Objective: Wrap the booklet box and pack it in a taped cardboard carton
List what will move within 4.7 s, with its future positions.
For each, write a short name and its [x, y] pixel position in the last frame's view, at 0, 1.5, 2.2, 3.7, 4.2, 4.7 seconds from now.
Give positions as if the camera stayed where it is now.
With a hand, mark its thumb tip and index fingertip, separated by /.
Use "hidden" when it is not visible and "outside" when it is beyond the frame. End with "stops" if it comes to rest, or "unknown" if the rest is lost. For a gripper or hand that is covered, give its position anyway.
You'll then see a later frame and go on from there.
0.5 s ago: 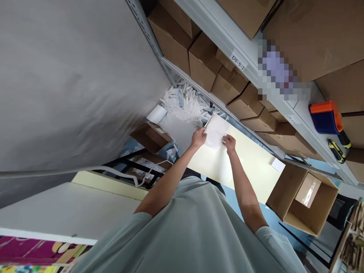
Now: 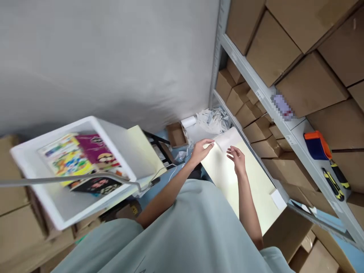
brown cardboard carton with white label: hidden outside outside [262, 233] [278, 208] [279, 210]
left hand: [212, 144]/[213, 142] outside outside [225, 211]/[224, 186] [258, 183]/[263, 182] [253, 209]/[251, 188]
right hand: [231, 149]/[230, 148] outside/[3, 268] outside [287, 270]/[288, 265] [284, 240]/[290, 233] [324, 241]/[317, 241]

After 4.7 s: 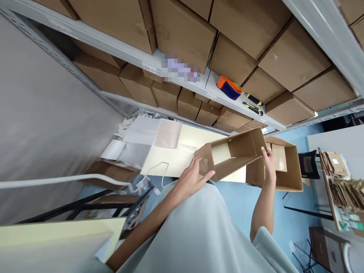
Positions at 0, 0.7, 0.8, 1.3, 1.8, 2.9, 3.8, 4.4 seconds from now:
brown cardboard carton with white label: [232, 154] [234, 148] [233, 148] [230, 157] [237, 155] [237, 150] [234, 147] [232, 143]
left hand: [212, 171]/[205, 158] [185, 161]/[190, 156] [177, 167]/[181, 156] [178, 171]/[180, 156] [201, 153]/[203, 141] [208, 156]/[208, 144] [217, 152]/[213, 157] [220, 143]/[212, 117]
right hand: [261, 147]/[261, 149] [265, 149]/[264, 146] [260, 148]/[259, 144] [256, 155]/[257, 154] [261, 165]/[260, 168] [264, 139]/[263, 142] [259, 163]/[254, 156] [252, 152]/[265, 138]

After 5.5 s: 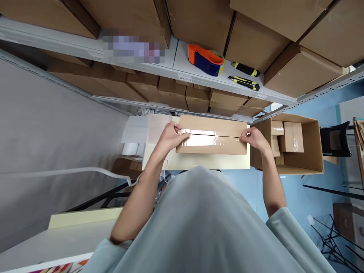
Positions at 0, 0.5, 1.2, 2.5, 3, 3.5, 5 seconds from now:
brown cardboard carton with white label: [212, 136] [212, 136] [209, 140] [211, 135] [211, 137] [186, 135] [186, 135]
orange and blue tape dispenser: [205, 60] [205, 60] [205, 60] [205, 60] [205, 60] [205, 60] [235, 114]
left hand: [187, 135]/[178, 129] [187, 133]/[179, 129] [182, 131]/[182, 125] [188, 132]/[189, 127] [186, 133]/[189, 128] [180, 87]/[194, 76] [178, 168]/[184, 163]
right hand: [241, 138]/[241, 139] [242, 137]/[240, 139] [241, 135]/[241, 135] [240, 137]/[238, 138] [240, 139]/[238, 140] [220, 84]/[223, 81] [188, 171]/[185, 147]

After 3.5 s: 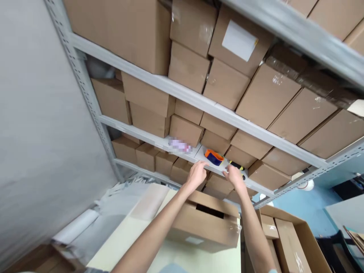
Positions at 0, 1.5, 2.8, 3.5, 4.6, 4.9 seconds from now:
orange and blue tape dispenser: [214, 157] [232, 192] [220, 218] [235, 214] [220, 213] [218, 214]
left hand: [202, 171]/[210, 167] [207, 210]/[210, 208] [192, 211]/[195, 214] [180, 201]/[179, 208] [179, 199]/[176, 204] [178, 201]/[175, 205]
right hand: [223, 172]/[225, 171] [212, 211]/[207, 204] [212, 223]/[214, 228] [224, 217]/[230, 217] [212, 210]/[219, 215] [210, 211]/[219, 216]

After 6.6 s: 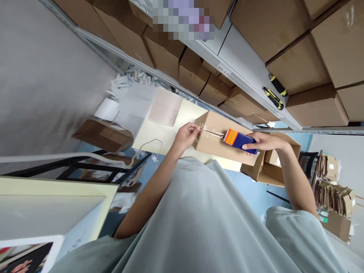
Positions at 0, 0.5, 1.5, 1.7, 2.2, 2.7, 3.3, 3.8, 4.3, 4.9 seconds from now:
brown cardboard carton with white label: [222, 138] [235, 144] [221, 138] [219, 137] [217, 136] [221, 138] [233, 144] [233, 144] [233, 140] [226, 139]
orange and blue tape dispenser: [240, 141] [243, 143] [279, 162] [278, 161] [273, 160] [266, 152] [267, 77] [250, 58] [254, 64] [254, 64]
left hand: [201, 127]/[199, 128] [211, 130]/[210, 123] [204, 126]/[198, 117] [202, 127]/[197, 117] [203, 128]/[200, 119] [207, 127]/[201, 117] [266, 106]/[275, 92] [243, 103]/[249, 90] [235, 138]/[226, 119] [223, 130]/[215, 123]
right hand: [243, 150]/[246, 151] [245, 153]/[248, 154] [283, 168]/[281, 166] [281, 166]/[278, 166] [272, 165]/[273, 168] [264, 155]/[264, 155] [266, 94]/[265, 88] [254, 69]/[256, 59] [253, 143]/[265, 135] [257, 146]/[253, 139]

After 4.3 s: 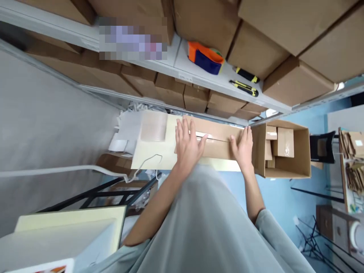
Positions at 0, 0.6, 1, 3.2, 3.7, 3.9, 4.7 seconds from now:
brown cardboard carton with white label: [214, 139] [210, 140] [212, 140] [195, 144] [200, 135] [200, 134] [205, 139]
left hand: [206, 136]/[193, 119] [194, 132]/[190, 127] [200, 133]/[184, 116] [167, 127]/[172, 134] [143, 135]/[160, 135] [160, 141]/[167, 138] [159, 138]/[160, 138]
right hand: [231, 136]/[244, 125] [241, 139]/[239, 133] [241, 139]/[253, 132] [223, 144]/[220, 146] [237, 155]/[230, 149] [232, 155]/[226, 151] [244, 149]/[241, 153]

